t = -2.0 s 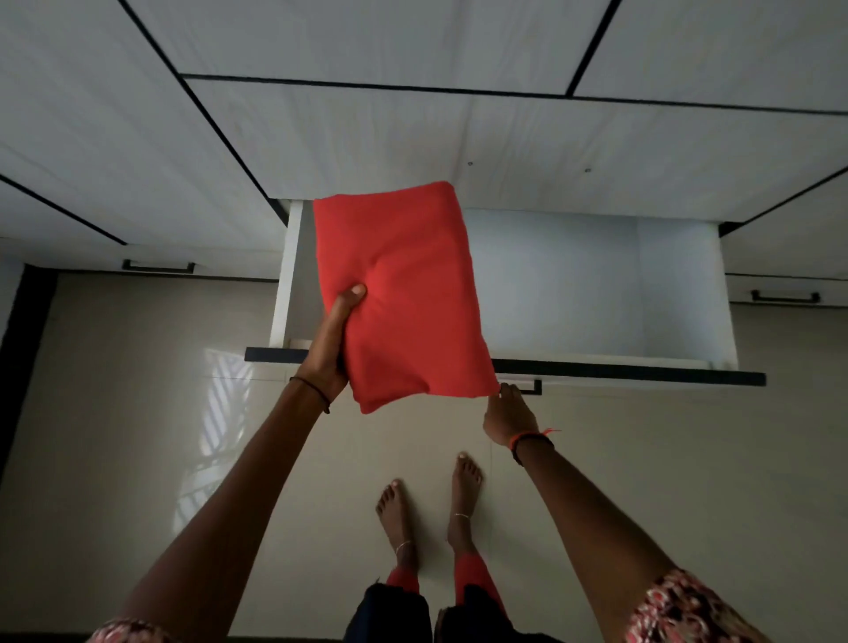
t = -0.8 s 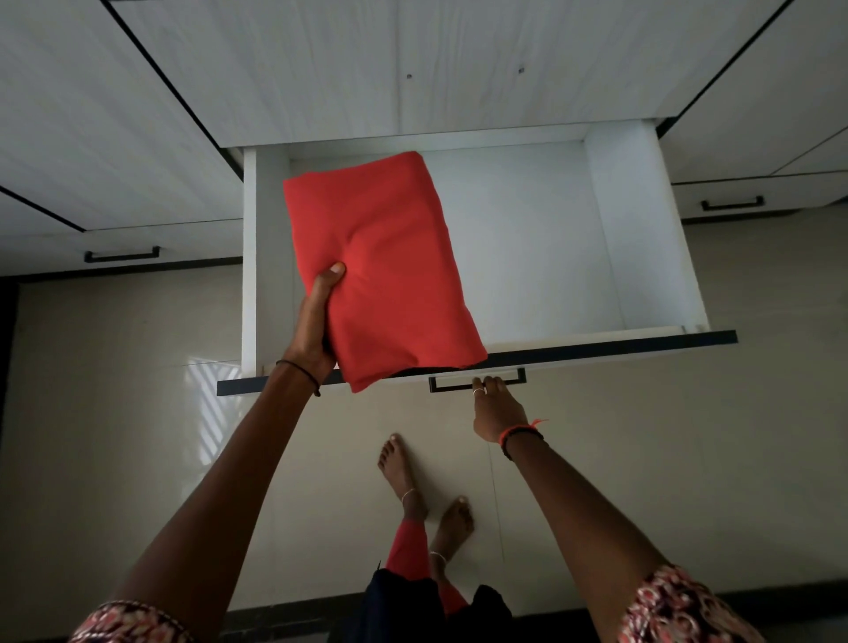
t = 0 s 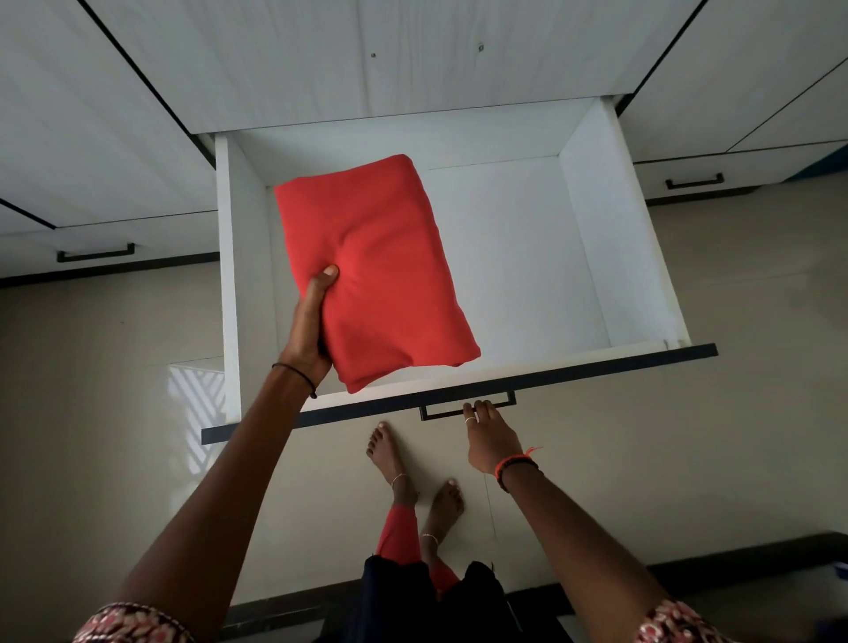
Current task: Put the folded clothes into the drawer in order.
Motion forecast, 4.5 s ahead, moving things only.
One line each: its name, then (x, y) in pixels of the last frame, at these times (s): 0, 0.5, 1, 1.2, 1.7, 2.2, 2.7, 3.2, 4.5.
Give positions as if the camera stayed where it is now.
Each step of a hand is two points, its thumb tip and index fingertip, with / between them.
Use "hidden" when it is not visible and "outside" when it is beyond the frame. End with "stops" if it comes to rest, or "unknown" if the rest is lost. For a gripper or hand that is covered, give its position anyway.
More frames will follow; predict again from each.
folded red cloth: (375, 272) (382, 275) (380, 261) (377, 257) (365, 263) (322, 219) (311, 212) (302, 206) (296, 212)
left hand: (341, 272)/(354, 271) (346, 268)/(353, 268) (332, 223)/(348, 234) (328, 209)/(345, 226) (329, 224)/(334, 242) (295, 200)/(292, 200) (281, 203)/(256, 190) (306, 218)/(276, 207) outside
right hand: (478, 439)/(470, 397) (482, 443)/(481, 434) (432, 223)/(420, 259) (428, 197)/(396, 219) (384, 211)/(381, 231) (328, 199)/(328, 193) (311, 213)/(329, 199) (313, 224)/(343, 216) outside

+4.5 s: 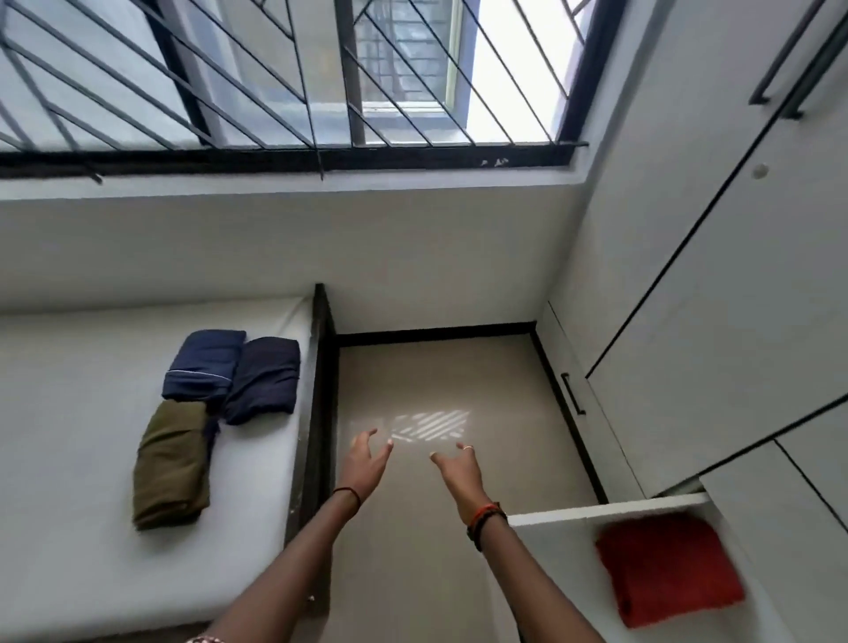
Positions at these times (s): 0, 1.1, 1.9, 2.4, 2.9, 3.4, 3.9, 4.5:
folded olive-brown garment bundle: (174, 463) (174, 463) (174, 463) (169, 462) (171, 457) (226, 420) (292, 396) (353, 440)
left hand: (390, 444)/(376, 432) (151, 446)/(145, 448) (138, 436)/(133, 453) (147, 434)/(156, 457) (144, 421)/(163, 450) (194, 381)/(215, 412) (272, 351)/(284, 380) (347, 393)/(360, 404)
right hand: (430, 455)/(455, 444) (199, 448)/(235, 426) (154, 429)/(210, 429) (155, 436)/(188, 448) (170, 435)/(182, 450) (220, 395)/(241, 409) (291, 368)/(305, 386) (368, 419)/(373, 437)

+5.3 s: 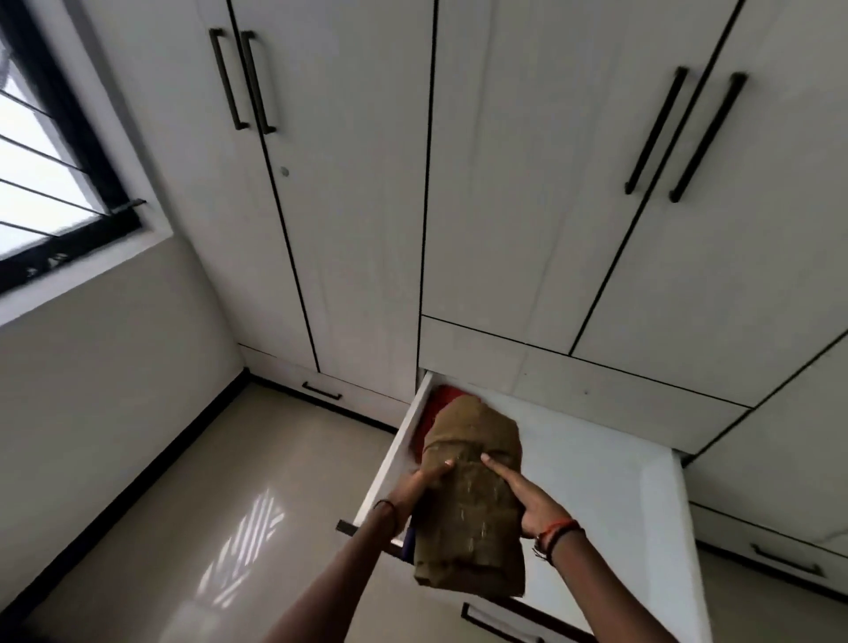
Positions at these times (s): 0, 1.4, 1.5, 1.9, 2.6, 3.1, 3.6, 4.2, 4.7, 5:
folded olive-brown garment bundle: (469, 493) (513, 459) (511, 455) (507, 453) (511, 454) (511, 454) hidden hidden hidden hidden
left hand: (463, 459)/(453, 472) (502, 452)/(497, 454) (500, 450)/(493, 449) (494, 448)/(482, 447) (470, 437)/(458, 441) (366, 495)/(360, 506) outside outside outside outside
right hand: (476, 462)/(479, 476) (518, 441)/(520, 460) (516, 439)/(518, 455) (509, 437)/(515, 454) (488, 447)/(501, 456) (401, 475)/(411, 468) (259, 639)/(273, 617) outside outside outside

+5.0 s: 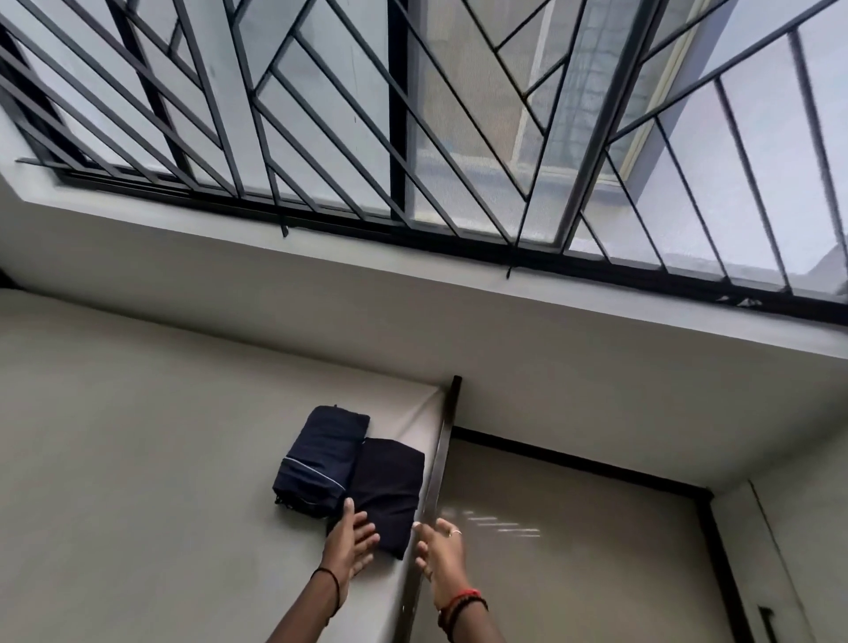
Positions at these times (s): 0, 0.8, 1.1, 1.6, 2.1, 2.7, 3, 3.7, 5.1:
folded dark purple garment: (384, 495) (383, 496) (382, 497) (375, 525) (354, 574) (355, 593) (368, 596) (416, 616) outside
left hand: (350, 505)/(370, 519) (353, 507)/(343, 523) (359, 510)/(354, 515) (349, 542)/(346, 542) (334, 547)/(328, 550) (353, 559)/(348, 582) (366, 562)/(359, 582) (415, 570)/(416, 587) unknown
right hand: (410, 533)/(430, 525) (390, 497)/(407, 503) (386, 492)/(398, 501) (377, 525)/(389, 531) (366, 562)/(372, 560) (371, 573)/(374, 576) (387, 576)/(386, 578) (442, 588)/(440, 585) unknown

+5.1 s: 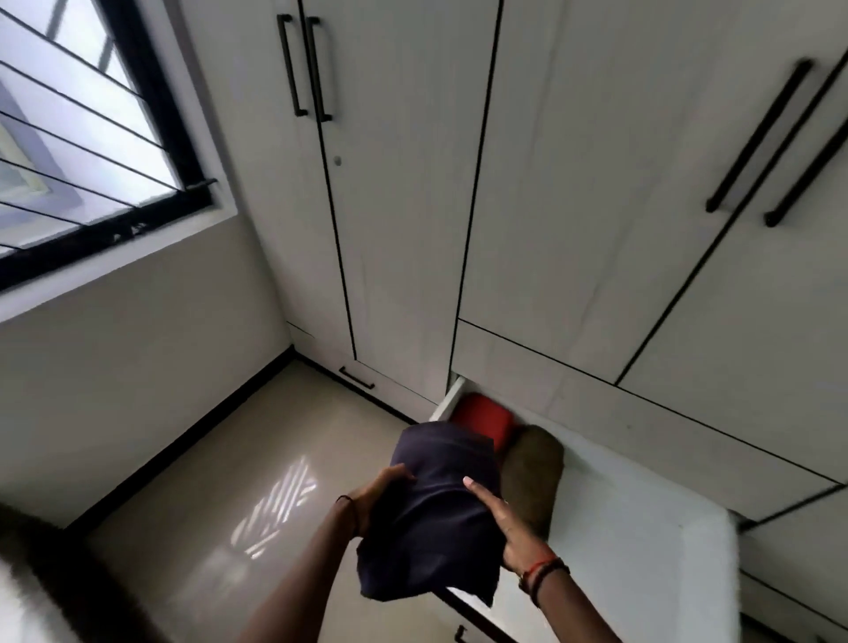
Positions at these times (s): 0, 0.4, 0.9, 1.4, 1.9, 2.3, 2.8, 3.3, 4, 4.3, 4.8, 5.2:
folded dark purple garment: (433, 512) (556, 510) (593, 525) (605, 527) (607, 510) (614, 507) (613, 488) (613, 488) hidden hidden hidden hidden
left hand: (428, 475)/(423, 497) (540, 495)/(533, 500) (563, 531)/(570, 532) (582, 534)/(584, 536) (583, 515)/(587, 516) (590, 516)/(573, 497) (530, 519)/(514, 504) (398, 540)/(368, 532) outside outside outside outside
right hand: (457, 489)/(452, 488) (573, 505)/(559, 512) (608, 533)/(598, 553) (618, 543)/(615, 544) (619, 519)/(619, 519) (624, 531)/(644, 546) (579, 524)/(594, 511) (457, 526)/(461, 493) outside/(247, 632) outside outside outside

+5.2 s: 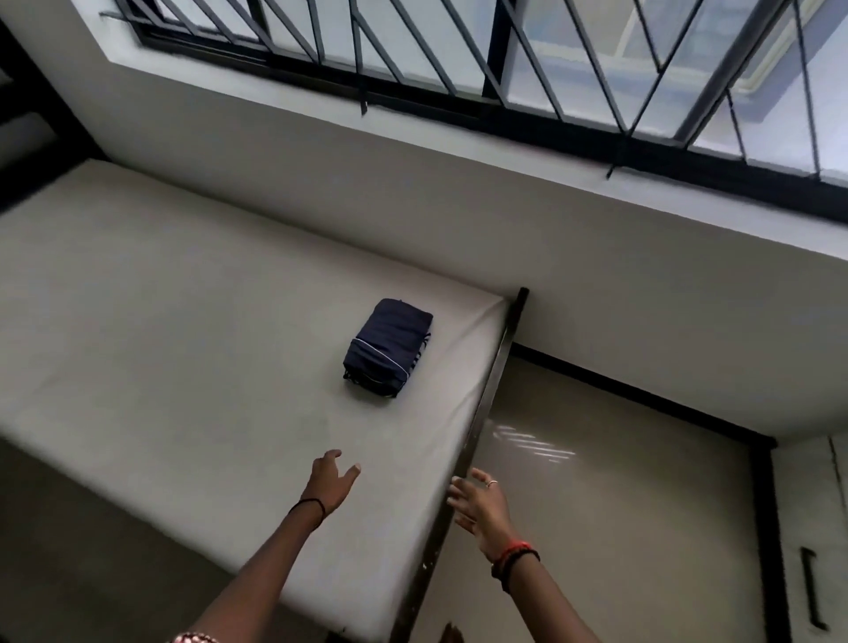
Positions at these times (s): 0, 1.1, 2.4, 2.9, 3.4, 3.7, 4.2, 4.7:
folded navy garment bundle with white piping: (388, 347) (386, 347) (349, 439) (403, 465) (539, 503) (624, 598) outside outside
left hand: (357, 469)/(339, 457) (361, 355)/(358, 362) (335, 418)/(337, 427) (387, 437)/(391, 440) (536, 470)/(535, 467) (640, 571)/(636, 571) outside outside
right hand: (454, 486)/(467, 474) (384, 358)/(390, 370) (366, 424)/(371, 426) (424, 446)/(427, 446) (589, 493)/(576, 477) (701, 615)/(675, 582) outside outside

